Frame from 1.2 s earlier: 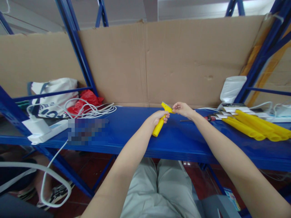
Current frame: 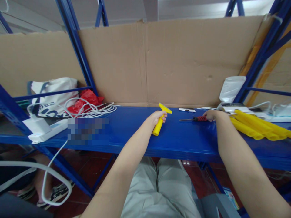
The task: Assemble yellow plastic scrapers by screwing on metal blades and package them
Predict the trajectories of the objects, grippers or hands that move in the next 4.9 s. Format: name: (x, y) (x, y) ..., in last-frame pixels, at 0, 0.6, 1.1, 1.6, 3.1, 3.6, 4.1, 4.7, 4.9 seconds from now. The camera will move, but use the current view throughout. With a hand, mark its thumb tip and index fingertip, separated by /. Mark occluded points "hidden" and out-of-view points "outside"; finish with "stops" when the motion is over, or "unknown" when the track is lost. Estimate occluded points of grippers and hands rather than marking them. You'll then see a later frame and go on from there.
red and black screwdriver: (198, 119) (182, 115) (184, 107) (184, 105) (182, 105) stops
right hand: (209, 121)/(204, 121) (190, 117)/(193, 118) (191, 100)/(193, 104) (191, 96)/(193, 103) (189, 99)/(188, 98) (190, 93)/(190, 96) (190, 93)/(193, 98) stops

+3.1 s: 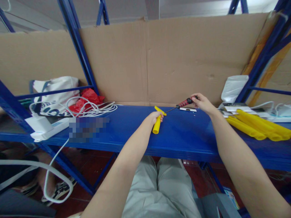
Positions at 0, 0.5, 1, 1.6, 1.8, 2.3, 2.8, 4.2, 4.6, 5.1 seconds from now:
right hand: (190, 98)/(190, 97) (191, 92)/(191, 96) (191, 92)/(195, 97) (192, 93)/(195, 97) (192, 92)/(195, 98) (192, 93)/(195, 97) (191, 94)/(193, 97) (191, 94)/(193, 98) (191, 92)/(195, 99) (191, 95)/(193, 98)

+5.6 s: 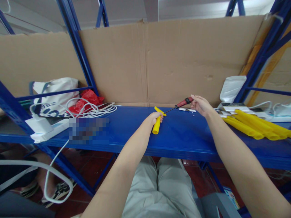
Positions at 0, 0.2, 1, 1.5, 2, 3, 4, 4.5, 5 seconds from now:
yellow plastic scraper: (158, 121) (158, 121) (158, 122) (159, 121) (164, 118) (170, 115) (171, 116) (170, 113) (170, 112)
red and black screwdriver: (182, 104) (182, 103) (183, 103) (184, 105) (171, 114) (166, 113) stops
left hand: (162, 116)/(163, 114) (163, 116)/(163, 114) (163, 116)/(164, 114) (164, 114)/(164, 112) (169, 113)/(169, 105) (168, 119)/(171, 115) (170, 119)/(173, 115) (169, 117)/(172, 114) (168, 117)/(171, 112)
right hand: (189, 94)/(193, 98) (187, 96)/(191, 98) (188, 93)/(196, 98) (190, 96)/(196, 100) (175, 115)/(178, 114) (196, 114)/(193, 114) (189, 116)/(189, 117) (174, 112)/(175, 113) (175, 113)/(175, 113)

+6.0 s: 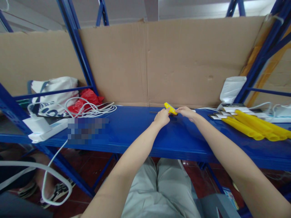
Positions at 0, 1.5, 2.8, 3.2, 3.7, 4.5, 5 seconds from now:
yellow plastic scraper: (169, 111) (163, 116) (167, 116) (169, 120) stops
left hand: (167, 115)/(170, 109) (168, 114)/(166, 101) (172, 114)/(170, 101) (174, 118)/(175, 108) (175, 119)/(178, 111) (175, 118)/(177, 109) (176, 115)/(176, 106)

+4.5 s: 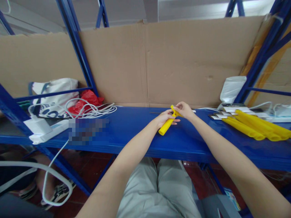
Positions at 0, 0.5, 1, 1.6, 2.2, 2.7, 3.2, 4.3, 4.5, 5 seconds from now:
yellow plastic scraper: (170, 121) (170, 120) (168, 117) (163, 118) (163, 117) (163, 121) stops
red and black screwdriver: hidden hidden hidden (169, 114) (172, 109) (191, 103) (187, 101) (184, 101) stops
left hand: (175, 118)/(177, 109) (176, 116)/(176, 106) (174, 113)/(172, 103) (165, 113)/(160, 106) (164, 111)/(163, 105) (166, 116)/(167, 111) (168, 118)/(170, 112) (167, 118)/(168, 112) stops
right hand: (173, 107)/(176, 107) (172, 104)/(177, 109) (175, 102)/(176, 107) (172, 117)/(173, 114) (175, 107)/(179, 110) (201, 90)/(200, 95) (200, 88)/(196, 95) (192, 92)/(195, 94) (192, 93)/(193, 93) (193, 90)/(192, 92)

